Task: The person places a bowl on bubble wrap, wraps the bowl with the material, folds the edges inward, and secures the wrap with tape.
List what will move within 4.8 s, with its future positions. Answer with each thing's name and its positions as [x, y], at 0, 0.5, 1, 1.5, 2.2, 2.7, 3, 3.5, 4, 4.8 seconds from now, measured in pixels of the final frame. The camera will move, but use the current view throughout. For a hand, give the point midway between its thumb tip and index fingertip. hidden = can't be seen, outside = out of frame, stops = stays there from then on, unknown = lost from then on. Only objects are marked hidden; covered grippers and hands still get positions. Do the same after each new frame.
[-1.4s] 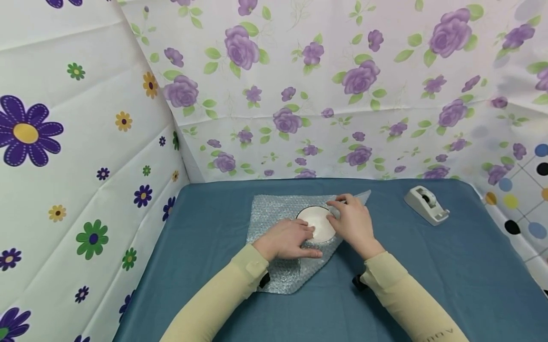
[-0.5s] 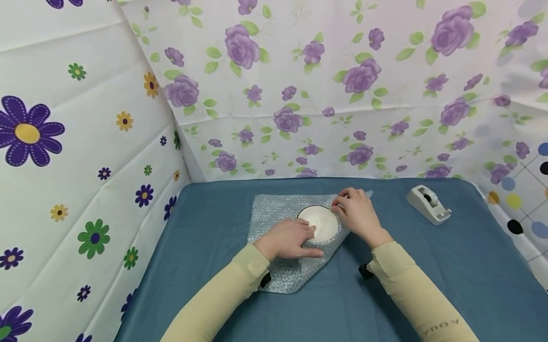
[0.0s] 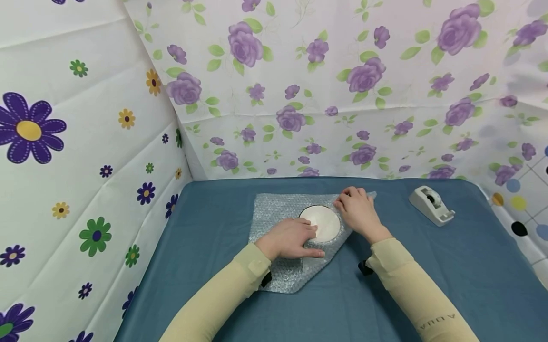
right hand: [331, 202] [336, 198] [365, 183] [371, 190] [370, 192] [369, 193] [369, 194] [371, 191] [371, 190] [371, 185]

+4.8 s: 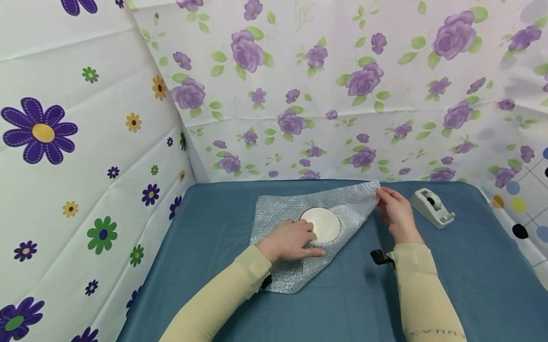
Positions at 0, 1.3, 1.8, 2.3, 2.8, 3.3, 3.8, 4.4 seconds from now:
right hand: [371, 187] [365, 193] [361, 199] [354, 199] [343, 200] [335, 203] [328, 209] [322, 212]

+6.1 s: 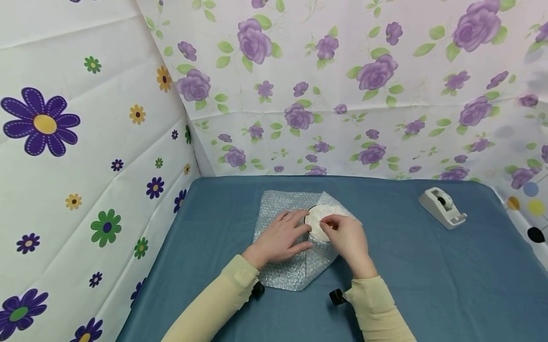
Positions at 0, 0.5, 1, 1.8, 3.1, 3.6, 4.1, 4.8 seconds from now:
left hand: [307, 236] [307, 236] [306, 236] [307, 235] [307, 235] [307, 234] [279, 202] [261, 192]
right hand: [316, 221] [314, 225] [313, 226] [313, 224] [317, 232] [320, 241] [316, 241] [315, 238]

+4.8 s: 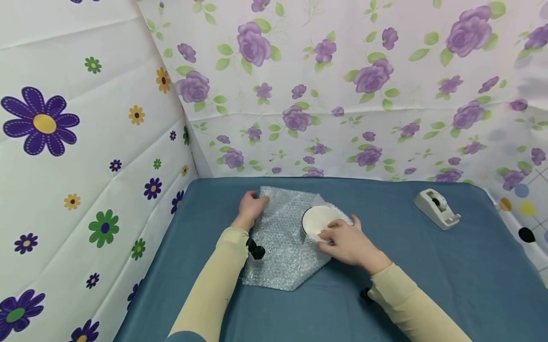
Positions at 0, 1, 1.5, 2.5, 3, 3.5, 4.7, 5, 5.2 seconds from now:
clear bubble wrap sheet: [293, 238] [293, 238] [293, 238] [300, 241] [301, 243] [306, 246] [309, 247] stops
left hand: [259, 194] [265, 193] [271, 191] [287, 202] [301, 209] [309, 215] [313, 223] stops

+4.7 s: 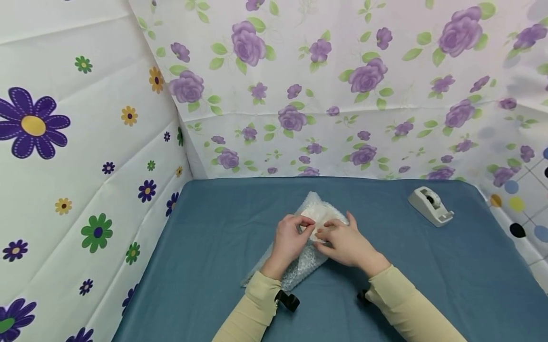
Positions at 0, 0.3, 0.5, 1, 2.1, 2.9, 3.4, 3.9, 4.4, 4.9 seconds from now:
left hand: [310, 222] [311, 223] [312, 224] [315, 226] [315, 230] [312, 227] [312, 228] [311, 228] [306, 229] [281, 246]
right hand: [310, 239] [313, 240] [317, 239] [333, 228] [322, 227] [320, 231] [315, 233] stops

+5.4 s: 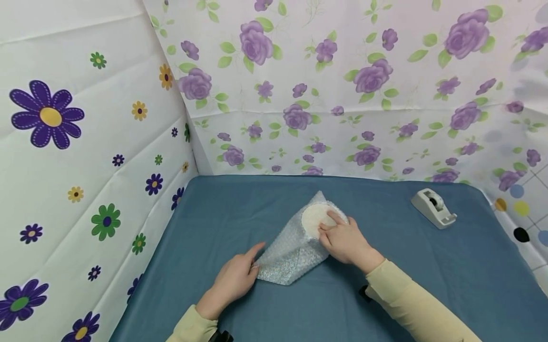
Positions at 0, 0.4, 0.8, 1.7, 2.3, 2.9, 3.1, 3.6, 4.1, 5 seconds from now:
clear bubble wrap sheet: [301, 242] [301, 242] [301, 242] [301, 241] [300, 240] [302, 238] [302, 237] [306, 235] [311, 230] [316, 227]
left hand: [261, 251] [256, 261] [253, 267] [250, 264] [248, 264] [251, 252] [252, 249] [261, 233] [279, 218] [293, 212]

